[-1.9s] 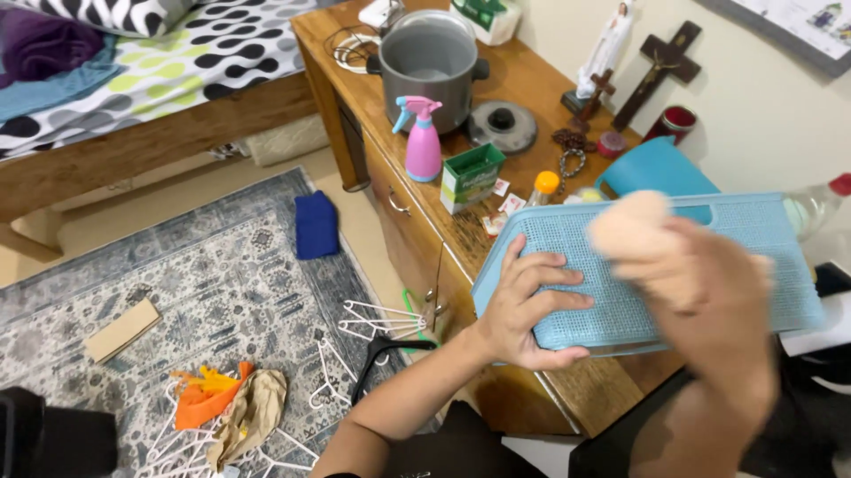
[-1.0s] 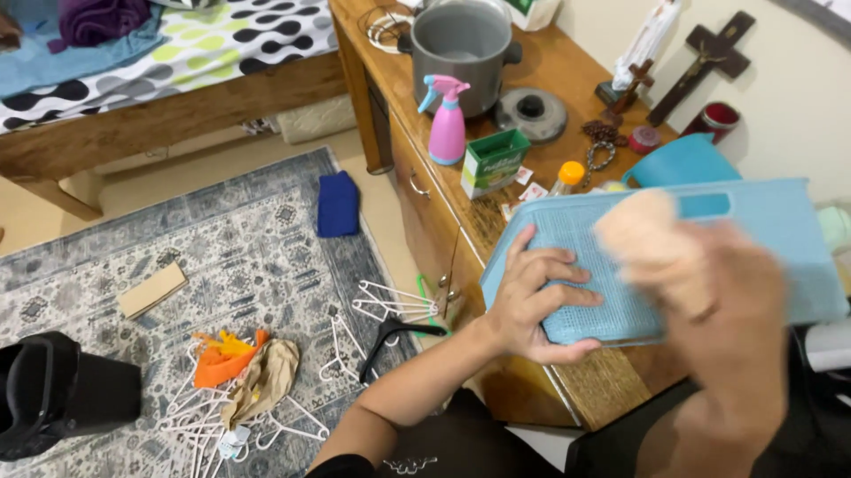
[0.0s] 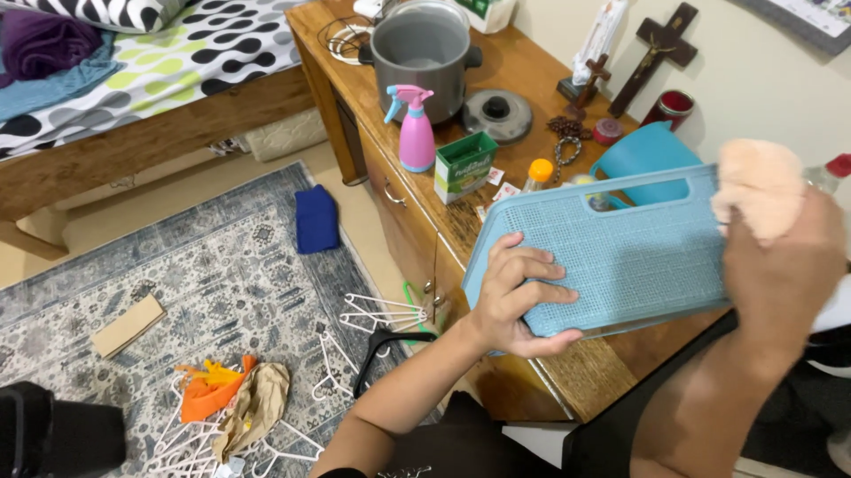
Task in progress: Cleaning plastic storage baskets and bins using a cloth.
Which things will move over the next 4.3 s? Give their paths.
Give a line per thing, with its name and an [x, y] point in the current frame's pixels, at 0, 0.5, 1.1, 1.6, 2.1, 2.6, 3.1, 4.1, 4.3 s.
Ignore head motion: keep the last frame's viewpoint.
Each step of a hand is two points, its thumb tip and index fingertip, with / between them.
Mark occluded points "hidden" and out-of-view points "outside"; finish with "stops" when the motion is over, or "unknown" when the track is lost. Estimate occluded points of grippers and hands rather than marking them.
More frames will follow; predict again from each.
peach cleaning cloth: [759, 189] [638, 235] [613, 242] [761, 199] [600, 247] [702, 202] [680, 212] [601, 260] [612, 251]
left hand: [577, 335]/[570, 300] [576, 339]/[570, 303] [579, 340]/[569, 306] [583, 337]/[574, 303] [576, 335]/[571, 302] [580, 334]/[570, 300] [584, 334]/[575, 301] [503, 271]/[491, 226] [506, 271]/[495, 224]
right hand: [730, 211]/[774, 191] [619, 262]/[671, 238] [577, 319]/[611, 214] [738, 215]/[746, 179] [594, 272]/[612, 227] [695, 215]/[720, 193] [678, 232]/[706, 204] [584, 298]/[618, 247] [591, 282]/[631, 236]

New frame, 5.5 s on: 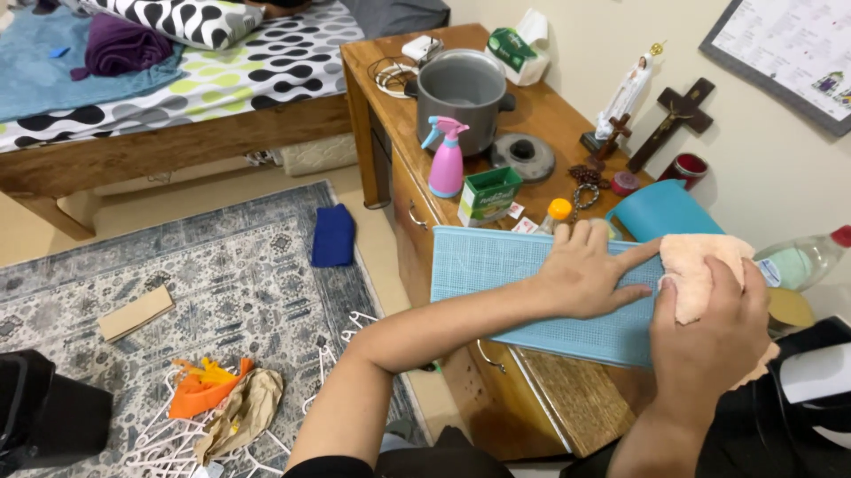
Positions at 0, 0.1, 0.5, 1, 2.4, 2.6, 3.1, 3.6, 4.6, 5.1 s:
light blue plastic storage basket: [594, 295] [601, 292] [614, 295] [607, 295] [649, 325] [648, 330] [654, 325] [649, 318] stops
peach cleaning cloth: [701, 270] [708, 269] [736, 280] [665, 268] [698, 279] [629, 280] [645, 269] [754, 275] [687, 285] [727, 276]
left hand: [649, 286]/[658, 234] [648, 297]/[663, 242] [606, 366]/[641, 299] [597, 359]/[619, 299] [582, 363]/[588, 304] [582, 366]/[589, 309] [582, 365]/[596, 326] [584, 356]/[592, 331] [581, 362]/[589, 327] [580, 360]/[583, 338]
right hand: [668, 281]/[710, 260] [677, 283]/[717, 261] [702, 295]/[749, 279] [650, 288]/[679, 259] [679, 292]/[710, 278] [626, 300]/[646, 271] [635, 286]/[660, 265] [731, 290]/[770, 277] [660, 296]/[698, 290] [704, 277]/[733, 281]

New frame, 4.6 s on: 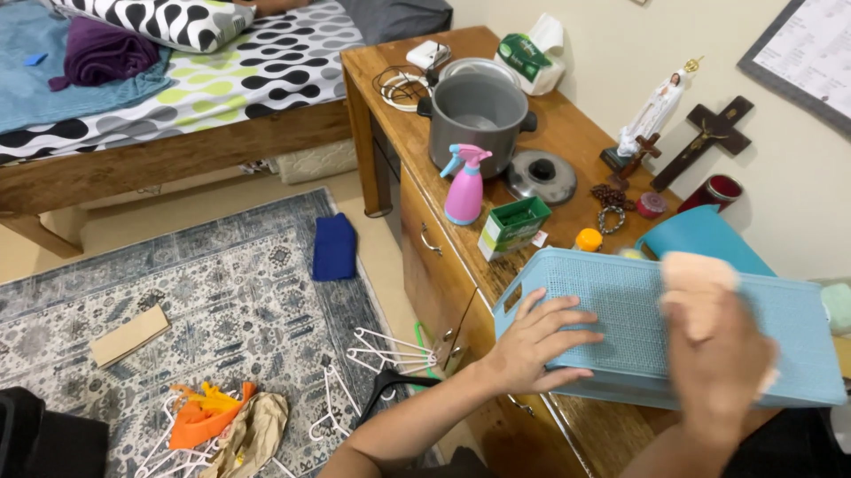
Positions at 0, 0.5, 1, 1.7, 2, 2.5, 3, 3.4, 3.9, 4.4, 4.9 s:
light blue plastic storage basket: [668, 329] [666, 327] [668, 326] [659, 323] [665, 320] [676, 325] [690, 333] [719, 381] [737, 415] [727, 475] outside
peach cleaning cloth: [697, 289] [738, 280] [613, 275] [587, 292] [743, 283] [627, 280] [630, 289] [613, 363] outside outside outside
left hand: [589, 373]/[597, 336] [587, 370]/[590, 347] [586, 369]/[586, 350] [577, 364]/[574, 322] [577, 363]/[575, 323] [548, 341]/[557, 302] [547, 303]/[550, 279] [581, 359]/[582, 341] [639, 454]/[632, 439] outside outside
right hand: [669, 301]/[708, 295] [714, 281]/[743, 285] [608, 301]/[632, 266] [595, 321]/[609, 285] [728, 302]/[734, 298] [616, 303]/[645, 275] [614, 313]/[647, 287] [606, 390]/[601, 359] outside outside outside

